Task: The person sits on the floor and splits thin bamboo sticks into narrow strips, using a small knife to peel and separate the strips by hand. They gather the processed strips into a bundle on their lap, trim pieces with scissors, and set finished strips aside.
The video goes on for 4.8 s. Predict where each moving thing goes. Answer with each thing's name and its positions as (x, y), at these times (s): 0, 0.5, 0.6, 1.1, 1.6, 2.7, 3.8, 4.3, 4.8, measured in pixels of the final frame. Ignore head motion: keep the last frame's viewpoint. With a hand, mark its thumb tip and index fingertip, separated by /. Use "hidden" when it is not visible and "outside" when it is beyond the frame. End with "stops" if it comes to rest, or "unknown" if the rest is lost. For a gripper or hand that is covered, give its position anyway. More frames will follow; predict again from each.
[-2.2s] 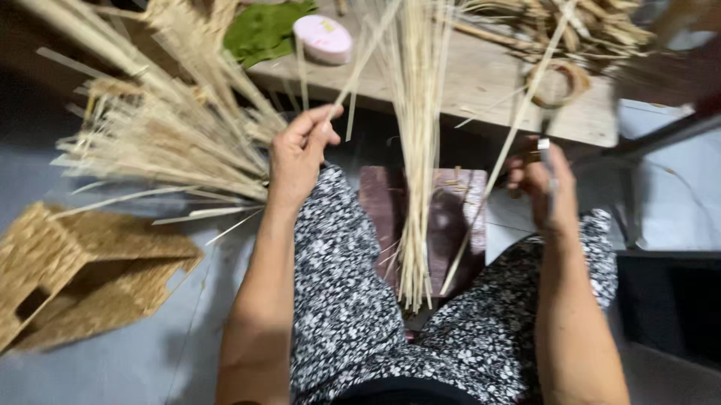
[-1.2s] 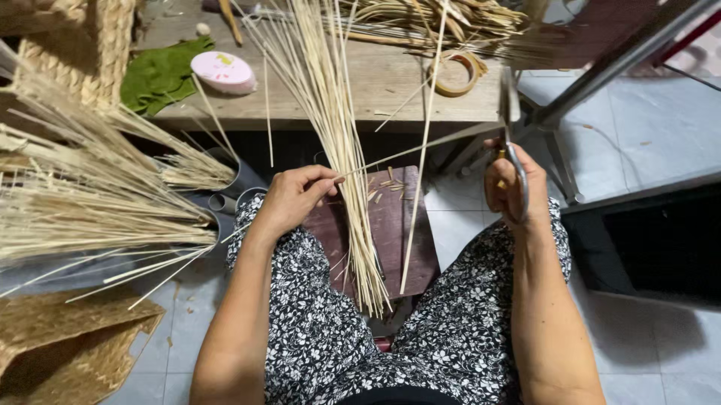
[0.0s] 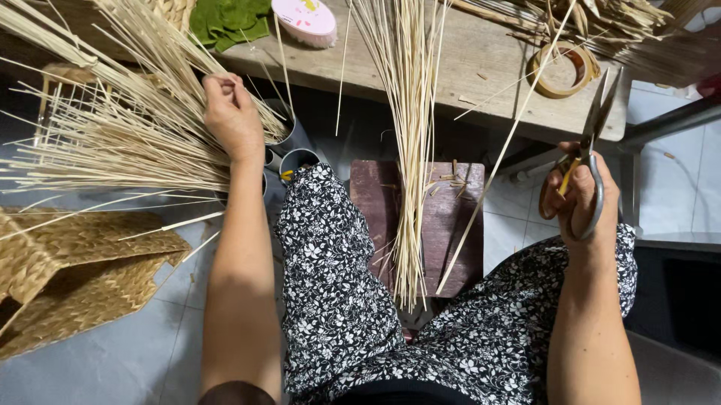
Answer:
metal scissors: (585, 154) (574, 148) (573, 141) (540, 152) (532, 99) stops
thin flexible bamboo strip: hidden hidden hidden hidden hidden hidden (417, 138) (431, 133) (540, 133)
left hand: (236, 77)/(229, 77) (243, 92)/(207, 66) (254, 90)/(223, 60) (366, 163)/(371, 153) (360, 150)/(358, 134) (327, 69)/(311, 59) (422, 178)/(421, 177) (417, 171)/(416, 170) (418, 172)/(417, 173)
right hand: (582, 165)/(565, 148) (561, 158)/(549, 143) (553, 153)/(546, 143) (524, 163)/(541, 145) (526, 119)/(541, 84) (518, 147)/(522, 134) (414, 156)/(416, 161) (426, 142)/(427, 149) (531, 130)/(527, 134)

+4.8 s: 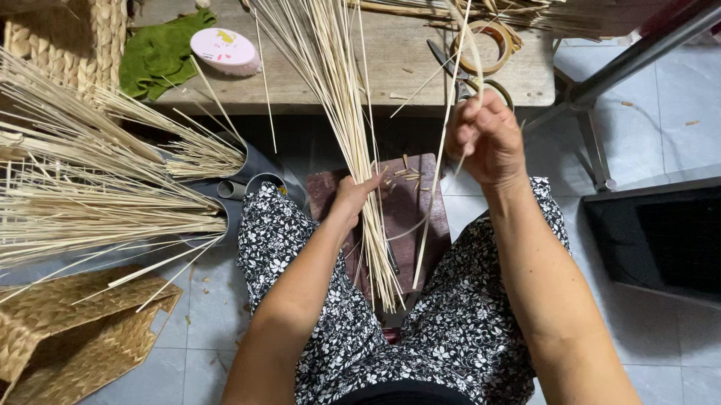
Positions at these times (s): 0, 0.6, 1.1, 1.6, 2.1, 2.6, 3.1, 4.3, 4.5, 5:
small black-handled knife: (391, 254) (391, 254) (391, 254) (391, 254) (391, 254) (391, 254) (391, 254) hidden hidden (377, 200)
bundle of thin bamboo strips: (353, 141) (354, 141) (357, 145) (359, 146) (363, 146) (358, 146) (354, 148) (351, 161) stops
thin flexible bamboo strip: (478, 113) (458, 140) hidden hidden hidden hidden hidden hidden hidden hidden
long thin bamboo strip: hidden hidden (376, 156) (384, 157) (387, 163) (391, 162) (399, 158) (373, 217) (284, 303) (119, 380)
left hand: (384, 171)/(384, 172) (383, 177)/(383, 171) (381, 178)/(386, 173) (386, 178)/(387, 176) (393, 169)/(383, 158) (382, 158)/(379, 159) (373, 165)/(371, 151) (382, 266)/(400, 259) (295, 295)/(297, 286) outside
right hand: (469, 112)/(466, 116) (453, 106)/(449, 108) (376, 147)/(380, 152) (378, 143)/(382, 147) (382, 144)/(387, 147) (383, 146)/(392, 147) (394, 126)/(397, 128) (386, 143)/(380, 145) (389, 182)/(375, 171) (382, 196)/(384, 178)

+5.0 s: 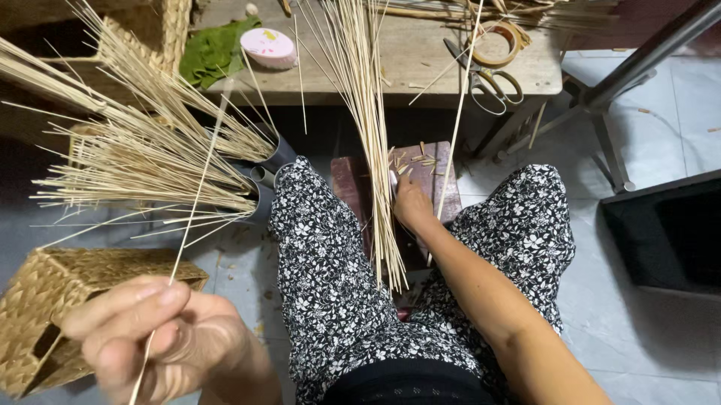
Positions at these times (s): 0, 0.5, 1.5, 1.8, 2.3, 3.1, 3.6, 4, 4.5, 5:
small black-handled knife: (395, 187) (409, 176) (453, 245) (433, 259) (436, 344) (441, 277) (441, 278) (440, 276) (438, 273) (436, 270)
long thin bamboo strip: (177, 270) (159, 282) (304, 248) (288, 248) (285, 252) (287, 255) stops
left hand: (146, 324)/(160, 303) (138, 301)/(145, 272) (396, 231)/(412, 207) (408, 222)/(408, 209) (403, 224)/(410, 205) (411, 237)/(411, 217) (409, 235)/(408, 217) (407, 234)/(407, 214) (404, 230)/(405, 213) (401, 230)/(398, 220)
right hand: (400, 192)/(403, 175) (400, 179)/(404, 178) (454, 230)/(442, 183) (428, 248)/(413, 205) (417, 305)/(387, 290) (446, 257)/(430, 218) (448, 257)/(431, 219) (447, 256)/(430, 219) (444, 248)/(426, 221) (441, 242)/(423, 215)

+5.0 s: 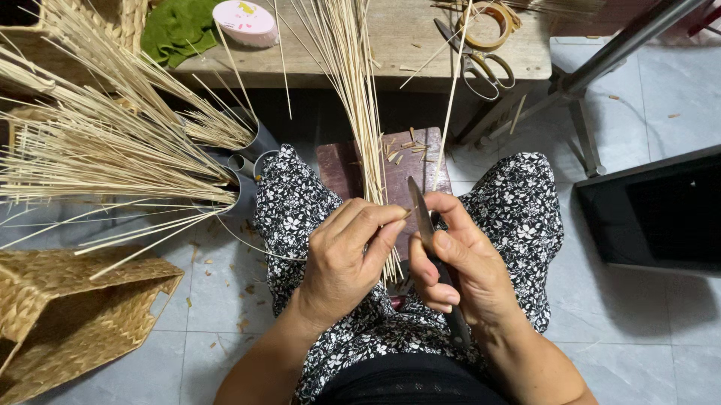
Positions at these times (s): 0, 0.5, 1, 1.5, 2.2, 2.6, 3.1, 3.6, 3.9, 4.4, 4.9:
small black-handled knife: (437, 261) (445, 259) (510, 248) (471, 228) (435, 208) (419, 231) (433, 267) (426, 270) (421, 275) stops
long thin bamboo strip: (276, 255) (280, 245) (312, 230) (467, 174) (238, 230) (283, 341) (278, 328) stops
left hand: (401, 221)/(399, 210) (397, 225)/(395, 212) (399, 224)/(397, 215) (326, 188)/(323, 183) (265, 233)/(267, 229) (379, 288)/(374, 265) (377, 242)/(381, 226) (382, 230)/(379, 217) (386, 234)/(381, 220) stops
right hand: (443, 232)/(422, 204) (452, 233)/(429, 202) (536, 210)/(518, 179) unknown

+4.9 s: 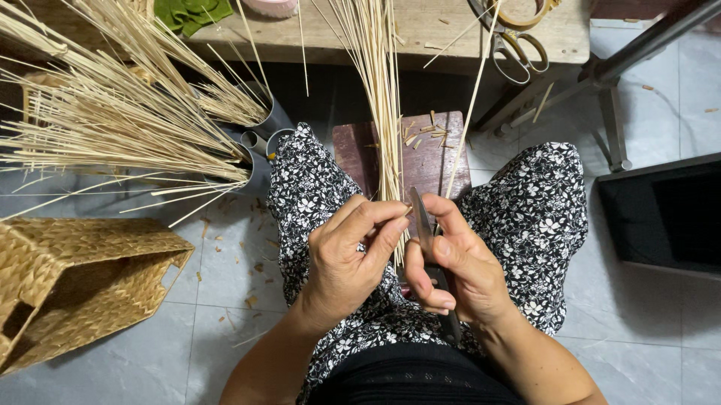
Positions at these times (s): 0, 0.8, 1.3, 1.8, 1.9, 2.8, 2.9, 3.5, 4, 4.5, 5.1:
small black-handled knife: (434, 264) (434, 264) (434, 265) (433, 262) (432, 262) (428, 258) (428, 255) (429, 252) (429, 250) (428, 246) (404, 249)
long thin bamboo strip: (291, 309) (293, 309) (293, 309) (292, 308) (293, 309) (296, 305) (296, 305) (311, 289) (328, 275) (348, 244) (403, 165)
left hand: (404, 219)/(400, 206) (400, 222)/(401, 206) (399, 218)/(399, 206) (397, 217)/(397, 204) (396, 218)/(396, 205) (393, 214)/(391, 208) (393, 215)/(390, 209) (396, 216)/(396, 209) (399, 212)/(396, 205) (422, 175)/(406, 173) (413, 162)/(401, 136)
right hand: (445, 237)/(415, 202) (440, 240)/(417, 208) (439, 237)/(414, 211) (434, 233)/(409, 210) (433, 232)/(408, 211) (429, 225)/(405, 198) (430, 223)/(407, 197) (429, 216)/(411, 200) (426, 213)/(409, 202) (413, 207)/(390, 192) (378, 217)/(374, 209)

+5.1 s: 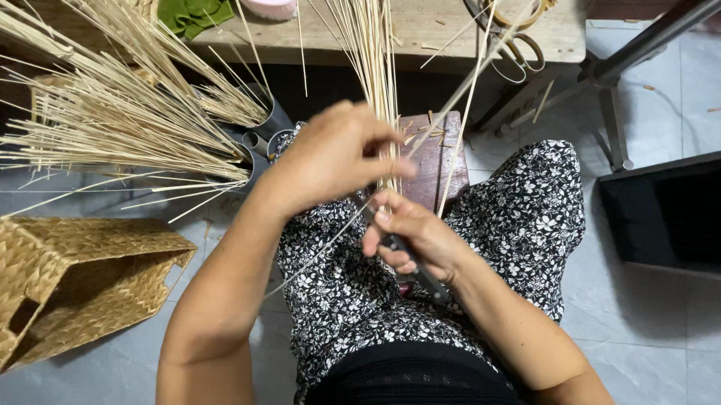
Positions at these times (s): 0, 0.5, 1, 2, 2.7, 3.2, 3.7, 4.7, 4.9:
small black-handled knife: (401, 247) (371, 282) (412, 237) (452, 215) (454, 184) (454, 182) (454, 180) (472, 189) (430, 224)
long thin bamboo strip: (400, 163) (402, 128) (413, 148) hidden hidden hidden hidden hidden hidden
thick bamboo stick: (470, 97) (470, 97) (470, 97) (470, 97) (464, 96) (480, 99) (464, 83) (256, 263) (256, 368)
left hand: (409, 160)/(397, 135) (426, 86)/(413, 86) (402, 173)/(399, 172) (389, 137)/(381, 149) (398, 143)/(395, 145) (388, 139)/(382, 127) (409, 156)/(411, 150) (349, 245)/(356, 233) (379, 257)/(377, 232)
right hand: (376, 216)/(372, 208) (350, 256)/(342, 250) (390, 203)/(387, 203) (449, 171)/(445, 161) (440, 159)/(440, 164) (462, 158)/(461, 154) (446, 165)/(443, 160) (446, 188)/(442, 183) (416, 222)/(410, 218)

